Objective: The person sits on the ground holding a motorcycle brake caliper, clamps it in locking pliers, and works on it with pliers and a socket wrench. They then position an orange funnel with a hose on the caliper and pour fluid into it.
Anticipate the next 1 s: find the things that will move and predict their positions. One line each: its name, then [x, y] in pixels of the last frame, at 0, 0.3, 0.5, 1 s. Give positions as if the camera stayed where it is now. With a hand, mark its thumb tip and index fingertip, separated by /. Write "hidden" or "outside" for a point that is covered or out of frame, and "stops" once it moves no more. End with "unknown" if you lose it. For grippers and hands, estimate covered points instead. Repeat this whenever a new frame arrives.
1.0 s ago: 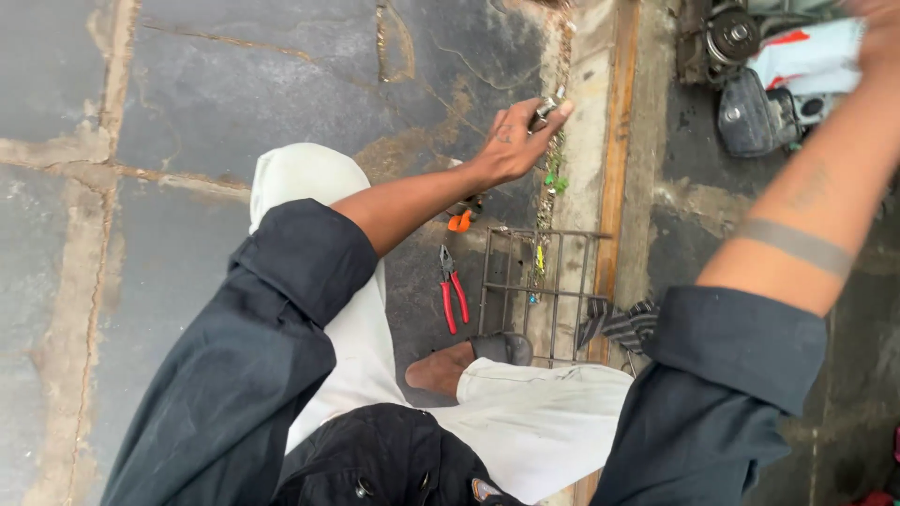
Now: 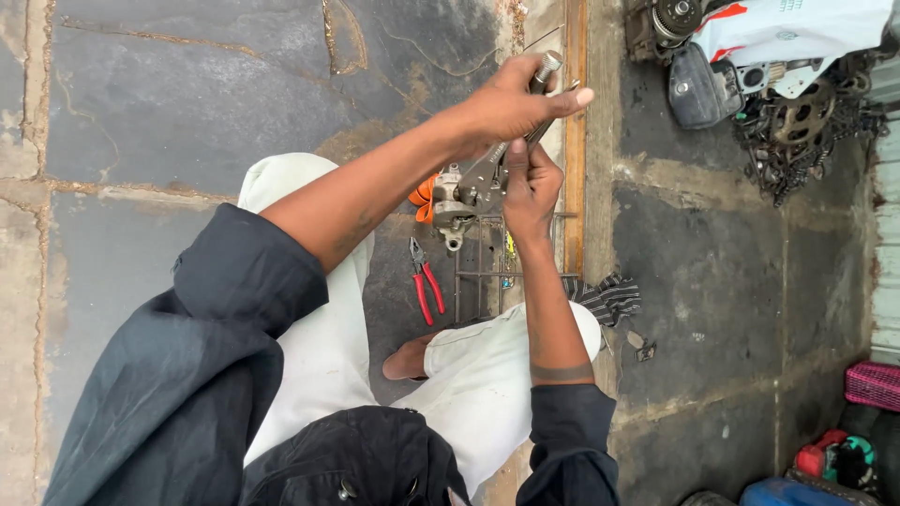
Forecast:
silver locking pliers: [515, 126] [524, 120] [491, 105] [435, 53]
metal brake caliper: [453, 207] [448, 214] [448, 190] [431, 143]
left hand: [584, 88]/[546, 87] [583, 98]/[560, 108] [542, 53]/[521, 86] outside/[458, 31]
right hand: [507, 141]/[497, 150] [526, 129]/[507, 133] [509, 118]/[505, 128] [412, 309]/[447, 285]

